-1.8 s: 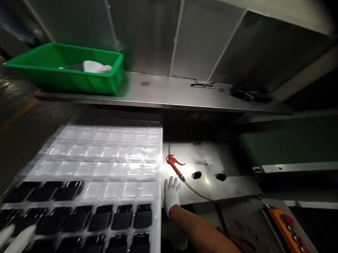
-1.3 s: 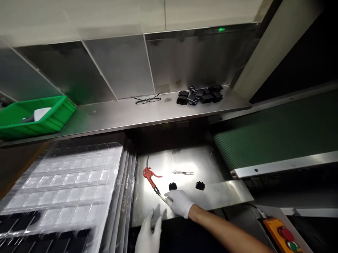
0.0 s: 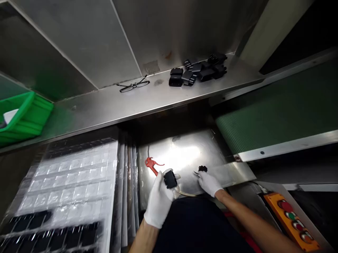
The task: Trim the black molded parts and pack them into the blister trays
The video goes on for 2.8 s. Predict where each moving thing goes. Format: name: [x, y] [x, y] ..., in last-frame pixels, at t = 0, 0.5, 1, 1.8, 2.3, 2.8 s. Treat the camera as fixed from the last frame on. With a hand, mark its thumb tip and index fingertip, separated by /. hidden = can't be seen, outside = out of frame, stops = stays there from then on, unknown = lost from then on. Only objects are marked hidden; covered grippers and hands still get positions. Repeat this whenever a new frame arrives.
black molded plastic shell: [170, 179] [174, 187] [176, 192] [159, 190] [163, 200] [167, 210]
metal trimming knife: [197, 174] [197, 165] [192, 184] [185, 187] [175, 185] hidden
left hand: [163, 171]/[173, 170] [162, 183]/[172, 173] [152, 192]/[169, 179] [152, 181]/[165, 178] unknown
right hand: [197, 179]/[198, 176] [194, 168]/[192, 168] [173, 186]/[184, 194] [169, 191]/[171, 194] [171, 189]/[179, 197] unknown

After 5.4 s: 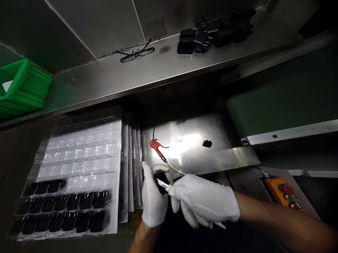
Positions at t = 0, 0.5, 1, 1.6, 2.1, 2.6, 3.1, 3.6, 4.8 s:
black molded plastic shell: [161, 181] [162, 180] [159, 178] [157, 179] [171, 163] [180, 154] [185, 148] stops
black molded plastic shell: [207, 143] [207, 143] [207, 143] [207, 143] [207, 143] [207, 143] [211, 141] [218, 147] [176, 157]
metal trimming knife: [168, 188] [167, 186] [166, 184] [162, 186] [181, 173] [230, 178] [279, 196] outside [224, 161]
left hand: [145, 166]/[166, 172] [146, 164]/[166, 172] [145, 163]/[162, 174] [142, 166]/[159, 173] unknown

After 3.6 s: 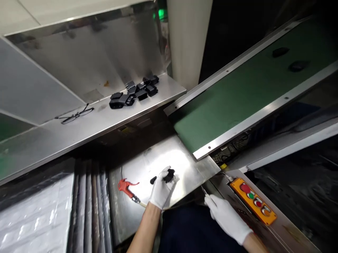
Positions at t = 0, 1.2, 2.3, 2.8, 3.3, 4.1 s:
black molded plastic shell: [153, 181] [153, 181] [152, 182] [138, 200] [116, 228] [81, 252]
black molded plastic shell: [169, 175] [132, 200] [164, 179] stops
metal trimming knife: [208, 196] [114, 210] hidden hidden hidden [116, 199]
left hand: [169, 169]/[172, 167] [132, 196]/[136, 190] [153, 190]/[150, 179] unknown
right hand: [207, 200]/[207, 209] [166, 206]/[165, 215] unknown

